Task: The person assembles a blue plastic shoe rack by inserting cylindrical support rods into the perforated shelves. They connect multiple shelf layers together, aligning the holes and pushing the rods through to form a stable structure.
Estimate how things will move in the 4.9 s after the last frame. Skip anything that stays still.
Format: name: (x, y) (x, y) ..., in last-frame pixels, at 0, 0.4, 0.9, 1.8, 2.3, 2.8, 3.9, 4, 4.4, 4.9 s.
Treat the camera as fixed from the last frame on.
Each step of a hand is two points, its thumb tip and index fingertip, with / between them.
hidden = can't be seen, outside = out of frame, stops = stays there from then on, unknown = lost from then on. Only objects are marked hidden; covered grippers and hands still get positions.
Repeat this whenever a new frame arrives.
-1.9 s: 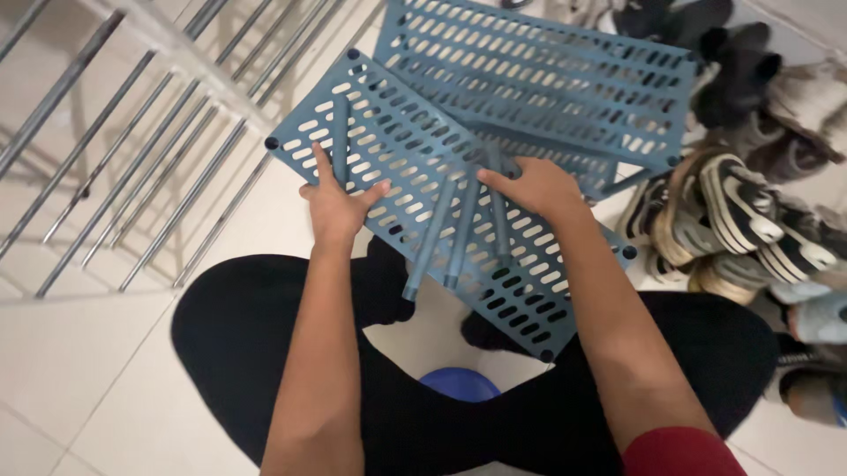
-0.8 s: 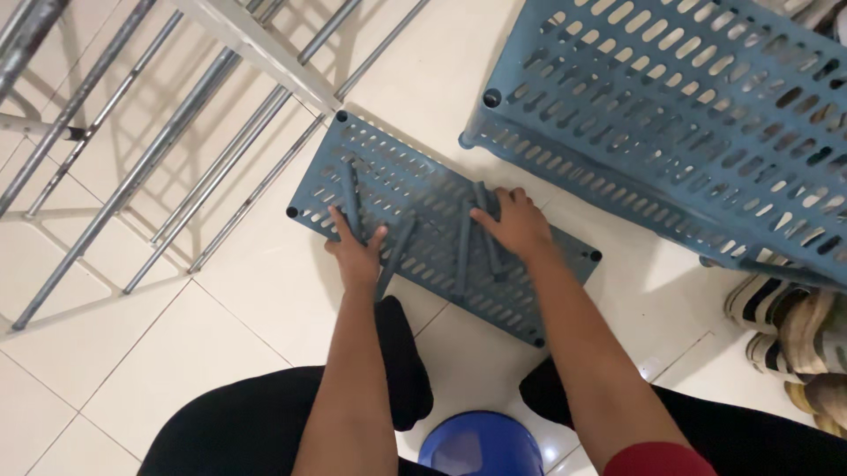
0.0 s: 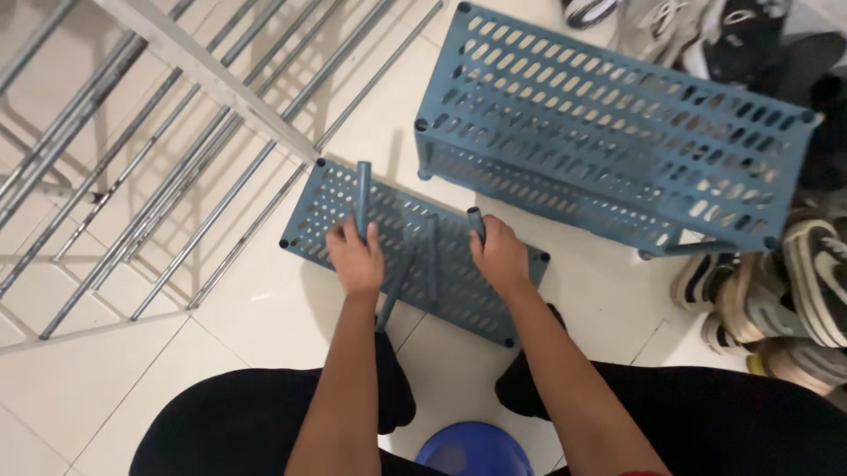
blue plastic support rod: (363, 202) (419, 120) (424, 103) (423, 121) (440, 113) (432, 111) (424, 100) (427, 101) (430, 105) (433, 110)
blue plastic support rod: (478, 229) (539, 184) (519, 150) (506, 173) (471, 263) stops
partly assembled blue shoe rack: (615, 126) (615, 126) (615, 126) (620, 140) (621, 151) (619, 133) (606, 127) (606, 128) (608, 136) (610, 139)
left hand: (373, 227)/(350, 216) (419, 152)/(394, 128) (421, 143)/(404, 116) (437, 150)/(430, 131) (437, 158)/(423, 134) (435, 157)/(424, 134) (436, 143)/(421, 110) (434, 145)/(417, 105) (441, 167)/(428, 113) (445, 172)/(432, 131)
right hand: (473, 233)/(486, 220) (527, 195)/(541, 168) (516, 177)/(531, 146) (531, 197)/(525, 174) (495, 225)/(508, 200) (467, 248)/(479, 227) (431, 134)/(447, 107) (432, 132)/(453, 111) (430, 136)/(448, 119) (429, 142)/(445, 126)

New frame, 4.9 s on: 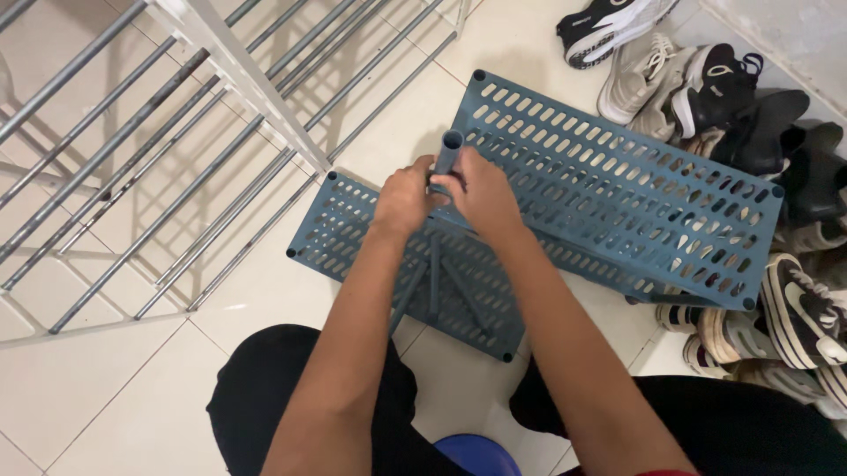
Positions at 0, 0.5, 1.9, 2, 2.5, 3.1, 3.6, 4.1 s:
blue plastic support rod: (464, 295) (464, 295) (464, 295) (464, 295) (464, 295) (463, 270) (522, 280) (783, 337)
left hand: (446, 202)/(436, 162) (447, 200)/(424, 143) (447, 202)/(424, 149) (448, 200)/(418, 146) (418, 274)/(408, 250) (404, 277)/(402, 263) (415, 277)/(413, 249) (637, 296)/(648, 271)
right hand: (434, 176)/(451, 161) (439, 180)/(440, 158) (440, 182)/(455, 170) (440, 180)/(456, 172) (454, 266)/(462, 250) (470, 294)/(475, 275) (506, 295)/(520, 271) (707, 318)/(735, 305)

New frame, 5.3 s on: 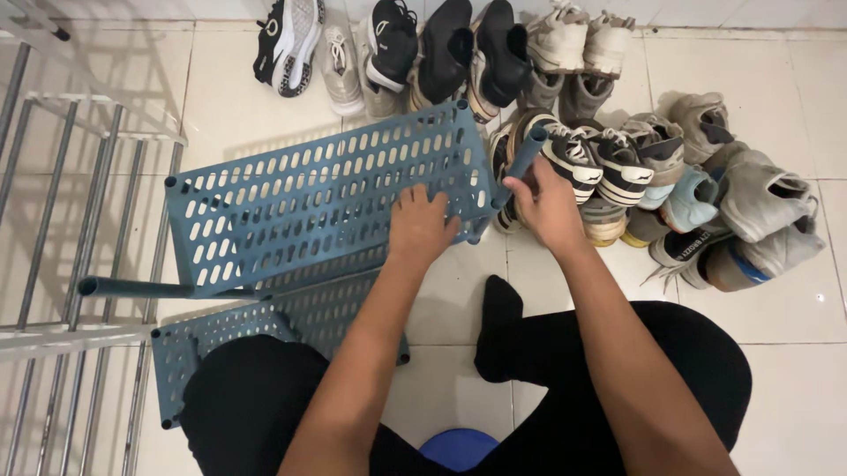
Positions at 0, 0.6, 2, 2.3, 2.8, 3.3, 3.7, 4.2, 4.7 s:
blue plastic support rod: (521, 164) (517, 162) (507, 180) (507, 179) (512, 182) (516, 175) (514, 183) (507, 184) (516, 181)
left hand: (456, 224)/(441, 201) (464, 220)/(437, 192) (463, 216)/(438, 191) (463, 217)/(436, 191) (463, 221)/(437, 192) (467, 216)/(439, 188) (465, 218)/(439, 187) (462, 219)/(437, 185) (441, 234)/(428, 204)
right hand: (508, 179)/(525, 165) (508, 186)/(517, 171) (492, 201)/(512, 185) (495, 199)/(513, 185) (497, 204)/(502, 183) (494, 197)/(517, 179) (495, 200)/(518, 186) (494, 205)/(506, 182) (493, 206)/(518, 185)

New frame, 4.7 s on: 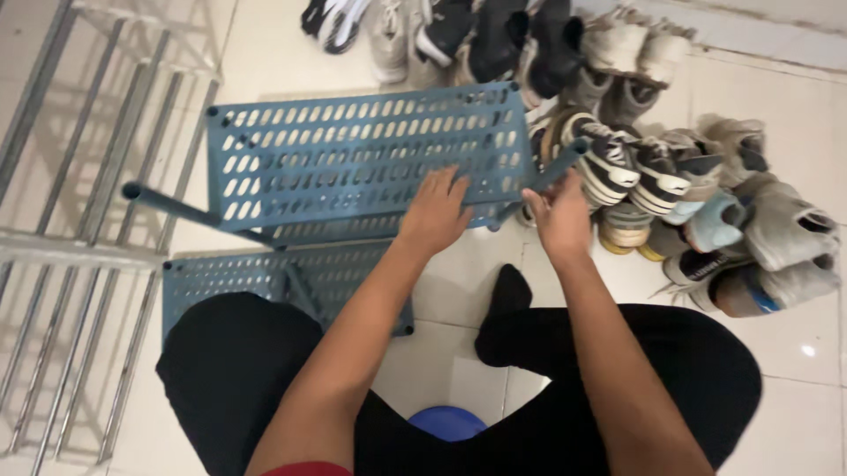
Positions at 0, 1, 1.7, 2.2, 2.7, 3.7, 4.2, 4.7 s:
blue plastic support rod: hidden (307, 297) (292, 290) (386, 164) (443, 108) (407, 113) (394, 130) (394, 130)
blue plastic support rod: (302, 288) (291, 285) (303, 273) (423, 114) (538, 27) (522, 48) (527, 45) (524, 53)
blue plastic support rod: (560, 167) (547, 186) stops
partly assembled blue shoe rack: (371, 156) (371, 156) (371, 156) (371, 156) (371, 156) (372, 136) (376, 132) (381, 137)
left hand: (470, 211)/(462, 179) (305, 328)/(276, 315) (314, 307)/(299, 293) (375, 203)/(355, 183) (443, 143)/(430, 133) (504, 121)/(481, 89) (508, 115)/(484, 90) (510, 114)/(487, 88)
right hand: (528, 191)/(557, 174) (327, 324)/(322, 305) (338, 307)/(339, 279) (460, 168)/(458, 131) (522, 80)/(540, 72) (503, 84)/(526, 77) (507, 80)/(512, 62) (506, 80)/(516, 68)

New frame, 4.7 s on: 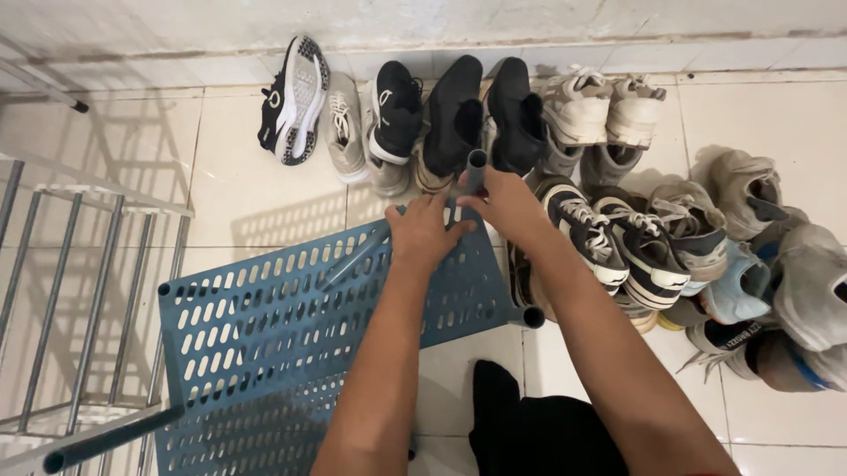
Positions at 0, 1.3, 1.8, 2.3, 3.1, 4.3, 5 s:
blue plastic support rod: (357, 259) (357, 259) (357, 259) (323, 284) (280, 329) (166, 287) (155, 283)
blue plastic support rod: (471, 177) (469, 174) (475, 174) (473, 227) stops
partly assembled blue shoe rack: (331, 301) (316, 302) (317, 306) (302, 370) (302, 370) (370, 320) (367, 321)
left hand: (473, 226)/(445, 197) (468, 223)/(437, 194) (470, 225)/(438, 193) (390, 272)/(395, 235) (222, 408)/(175, 387) (193, 326)/(149, 280) (194, 321)/(118, 265)
right hand: (460, 198)/(469, 180) (461, 201)/(459, 174) (461, 199)/(467, 174) (492, 213)/(528, 174) (283, 342)/(297, 312) (158, 315)/(137, 292) (156, 315)/(136, 293)

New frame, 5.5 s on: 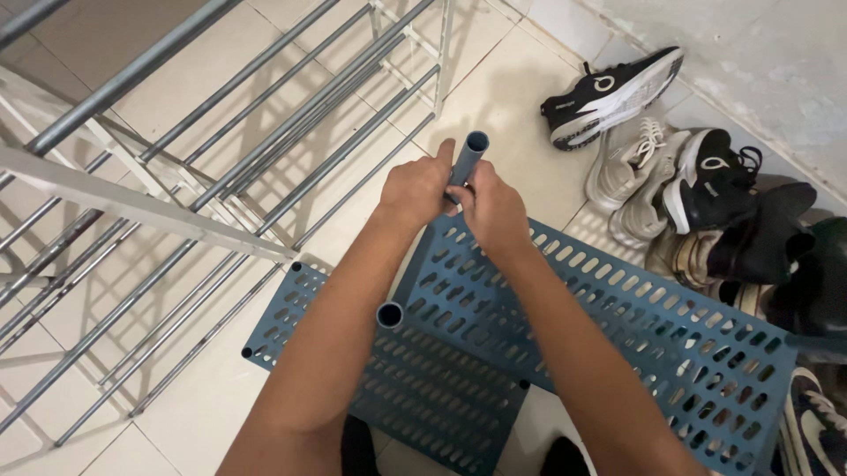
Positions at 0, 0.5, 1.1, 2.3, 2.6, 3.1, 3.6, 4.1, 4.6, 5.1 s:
blue perforated shelf panel: (386, 374) (386, 374) (386, 374) (395, 360) (396, 355) (371, 401) outside outside (802, 417) (755, 366)
partly assembled blue shoe rack: (596, 331) (604, 332) (590, 360) stops
left hand: (448, 212)/(447, 148) (455, 217)/(445, 170) (418, 211)/(398, 191) (324, 389)/(331, 355) (323, 385)/(327, 347) (271, 394)/(271, 368) outside outside/(72, 471) (434, 366)/(423, 288) (405, 330)/(403, 254)
right hand: (451, 187)/(473, 176) (456, 187)/(472, 172) (472, 199)/(498, 157) (429, 447)/(418, 393) (431, 442)/(419, 391) outside/(405, 432) outside outside outside/(833, 431) (769, 474)/(780, 394)

